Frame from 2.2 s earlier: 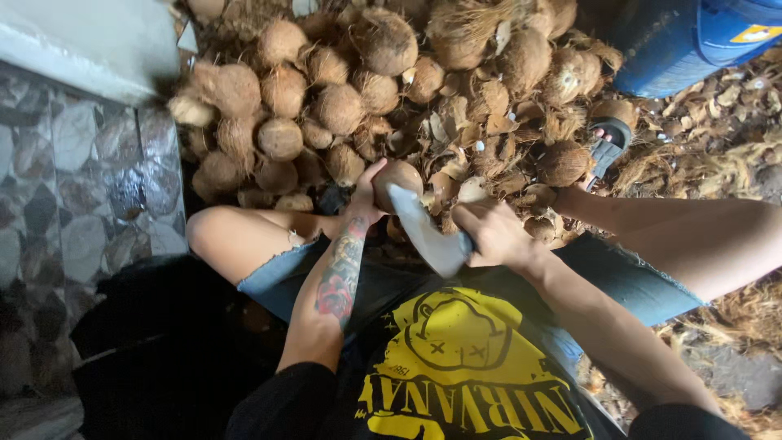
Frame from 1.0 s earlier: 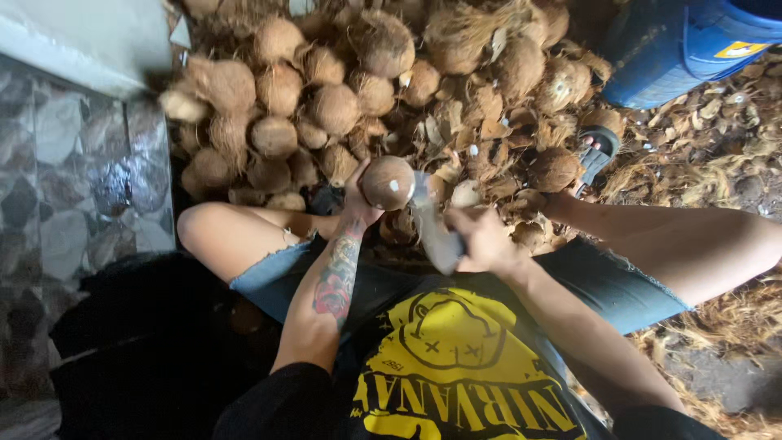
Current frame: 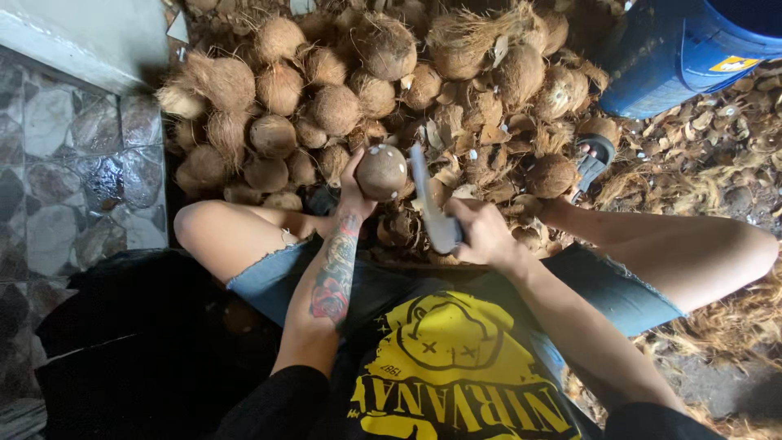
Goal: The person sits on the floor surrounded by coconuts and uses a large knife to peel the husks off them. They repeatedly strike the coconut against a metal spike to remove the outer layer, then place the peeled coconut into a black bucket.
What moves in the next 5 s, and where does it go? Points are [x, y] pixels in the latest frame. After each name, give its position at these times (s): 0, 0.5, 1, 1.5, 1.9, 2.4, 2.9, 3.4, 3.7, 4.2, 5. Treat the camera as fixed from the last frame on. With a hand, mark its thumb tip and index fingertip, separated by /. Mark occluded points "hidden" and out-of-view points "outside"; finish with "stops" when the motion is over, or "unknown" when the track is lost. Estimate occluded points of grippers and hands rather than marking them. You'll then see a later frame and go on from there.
large curved knife: [434, 214] [432, 205] [442, 195] [442, 156] [440, 120] stops
small shelled coconut with white spots: [381, 172] [388, 173] [385, 172] [384, 169] [382, 178] [382, 177] [306, 140] [82, 290] [170, 314] [267, 302] [266, 303]
left hand: [362, 151]/[375, 151] [370, 149]/[385, 150] [366, 151]/[377, 154] [367, 150]/[377, 150] [366, 157]/[372, 161] [363, 155]/[370, 163] [272, 123]/[288, 114] outside/[59, 286] [110, 346]/[173, 304] [221, 330]/[271, 303] [192, 351]/[231, 332]
right hand: [448, 253]/[445, 226] [450, 254]/[444, 226] [457, 243]/[450, 224] [445, 209]/[458, 185] [454, 154]/[465, 138] [453, 154]/[472, 131] [314, 155]/[308, 116] [154, 293]/[94, 252] [194, 316]/[188, 298] [250, 305]/[261, 295] [215, 296]/[220, 296]

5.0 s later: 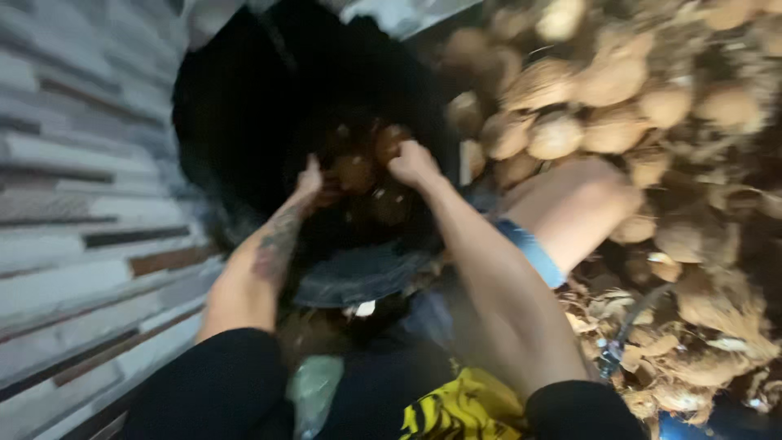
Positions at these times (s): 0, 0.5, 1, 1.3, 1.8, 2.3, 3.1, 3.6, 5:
large curved knife: [631, 318] [631, 318] [631, 318] [638, 314] [631, 310] [728, 387] [706, 425] outside outside
large brown coconut: hidden [531, 257] [531, 257] [531, 257] [542, 260] [606, 256] [643, 329] [604, 278] [578, 264]
left hand: [315, 152]/[339, 174] outside [598, 249]/[587, 250] [550, 286]/[543, 247] [596, 300]/[566, 258] [657, 255]/[640, 242] [724, 360]/[680, 314] [635, 278]/[624, 295] [619, 262]/[611, 264]
right hand: [395, 166]/[387, 162] [721, 192]/[729, 171] [641, 371]/[631, 363] [602, 358]/[621, 349] [605, 340]/[609, 342] [656, 391]/[663, 391] [663, 395]/[686, 378] [635, 427]/[653, 439] outside

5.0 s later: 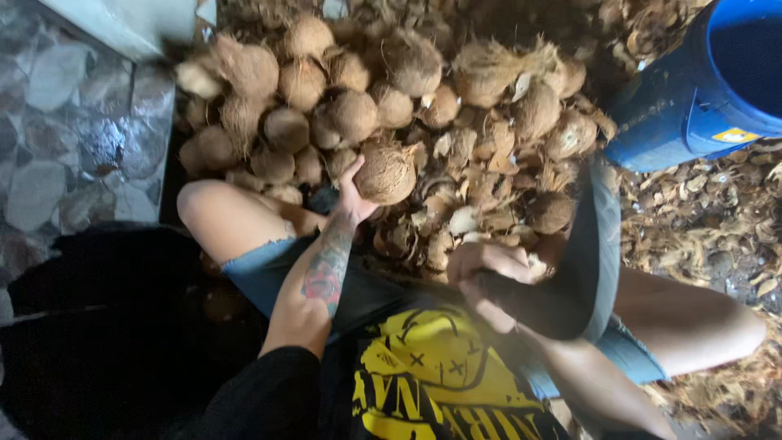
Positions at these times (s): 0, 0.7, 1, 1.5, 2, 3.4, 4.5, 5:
large curved knife: [580, 287] [426, 212] [467, 210] [435, 217] [481, 257] [429, 215] [518, 327] [531, 227]
left hand: [365, 155]/[382, 154] [376, 163]/[381, 170] [359, 149]/[391, 154] [354, 150]/[370, 152] [354, 158]/[371, 159] [366, 164]/[378, 160] [372, 159]/[378, 159] [371, 161]/[390, 171]
right hand: [455, 286]/[457, 292] [436, 265]/[450, 275] [457, 256]/[458, 267] [428, 261]/[440, 282] [439, 267]/[439, 256] [424, 271]/[433, 285] [461, 268]/[451, 266] [469, 266]/[470, 271]

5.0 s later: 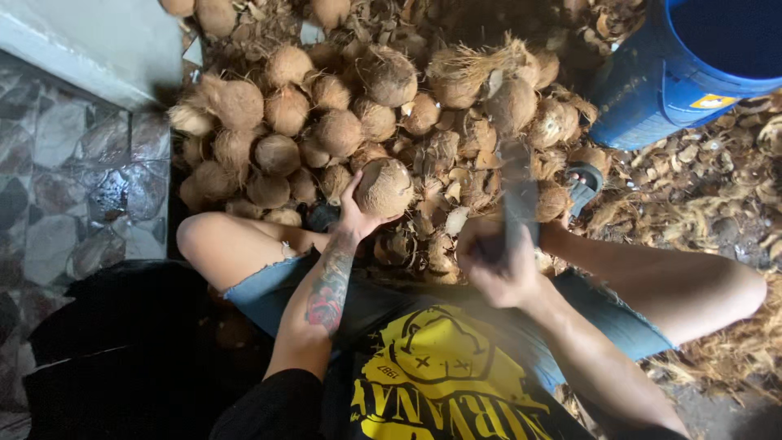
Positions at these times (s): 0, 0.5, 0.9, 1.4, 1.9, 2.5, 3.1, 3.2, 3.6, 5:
large curved knife: [516, 214] [462, 192] [430, 212] [439, 200] [605, 344] [440, 202] [442, 208] [468, 222] [442, 235] [442, 215]
large brown coconut: [384, 188] [386, 189] [383, 188] [382, 185] [375, 187] [385, 188] [365, 186] [369, 176] [376, 184] [377, 179]
left hand: [361, 173]/[381, 180] [360, 163]/[371, 167] [370, 173]/[373, 173] [349, 175]/[372, 167] [340, 178]/[369, 170] [348, 184]/[365, 178] [340, 187]/[358, 172] [333, 152]/[362, 143] [349, 170]/[365, 167] [339, 170]/[358, 168]
right hand: [461, 259]/[463, 264] [466, 255]/[472, 264] [437, 267]/[447, 283] [422, 257]/[427, 270] [489, 292]/[493, 294] [447, 250]/[454, 262] [444, 268]/[463, 283] [460, 256]/[463, 257] [436, 273]/[446, 281] [441, 254]/[447, 274]

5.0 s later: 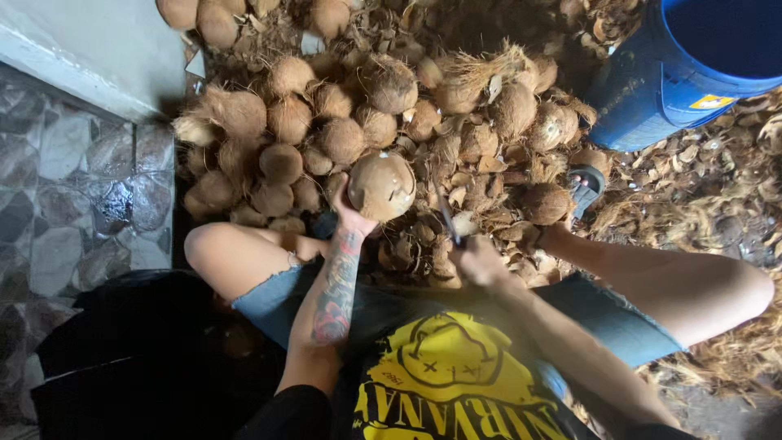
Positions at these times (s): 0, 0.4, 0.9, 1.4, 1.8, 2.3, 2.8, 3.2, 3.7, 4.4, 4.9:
large curved knife: [447, 220] [462, 249] [571, 260] [459, 196] [432, 221] [493, 265] [487, 206] [438, 216] [470, 200] [424, 209] [459, 214]
large brown coconut: [381, 186] [382, 195] [386, 206] [390, 197] [392, 196] [395, 182] [381, 179] [393, 194] [379, 178] [386, 187] [381, 177]
cup-shaped coconut shell piece: hidden hidden hidden hidden hidden hidden hidden hidden [433, 141] [403, 143] [403, 143]
left hand: [343, 177]/[362, 175] [359, 177]/[375, 176] [368, 182]/[379, 184] [356, 176]/[387, 179] [376, 178]/[390, 181] [383, 162]/[380, 160] [349, 161]/[369, 163] [393, 177]/[389, 178] [350, 166]/[371, 171] [363, 173]/[375, 173] [348, 164]/[366, 161]
right hand: [447, 258]/[455, 279] [442, 267]/[439, 258] [460, 255]/[461, 253] [459, 253]/[465, 263] [445, 280]/[453, 286] [445, 293]/[452, 290] [476, 248]/[479, 252] [453, 272]/[462, 264] [465, 257]/[470, 257] [440, 271]/[452, 273] [450, 254]/[457, 265]

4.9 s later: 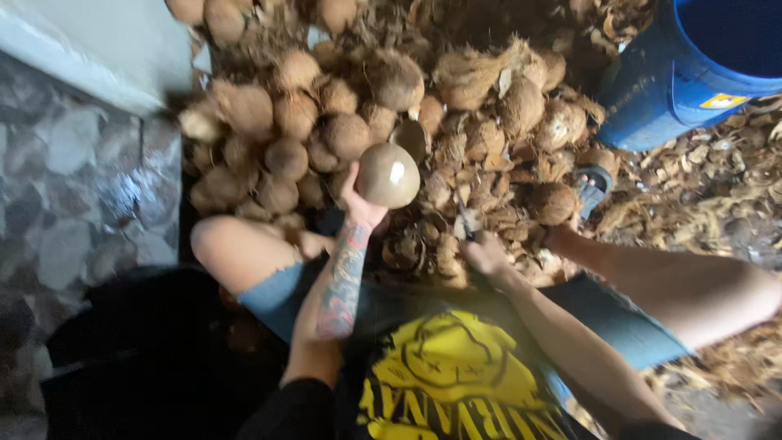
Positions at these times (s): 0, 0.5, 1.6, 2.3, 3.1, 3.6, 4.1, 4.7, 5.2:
large curved knife: [464, 214] [414, 232] [446, 248] [432, 225] [474, 193] [443, 154] [447, 154] [442, 138] [442, 138]
large brown coconut: [387, 176] [388, 193] [391, 198] [394, 201] [388, 196] [397, 210] [397, 209] [303, 150] [146, 305]
left hand: [355, 162]/[372, 160] [365, 174]/[382, 179] [374, 177]/[386, 179] [378, 181]/[388, 182] [358, 163]/[377, 164] [385, 183]/[395, 185] [384, 183]/[395, 184] [223, 145]/[279, 134] [111, 323]/[138, 312]
right hand: [454, 254]/[460, 265] [445, 280]/[451, 273] [437, 285]/[442, 245] [454, 284]/[461, 285] [472, 245]/[482, 249] [458, 194]/[470, 176] [458, 187]/[469, 167] [315, 146]/[315, 135] [116, 288]/[136, 270]

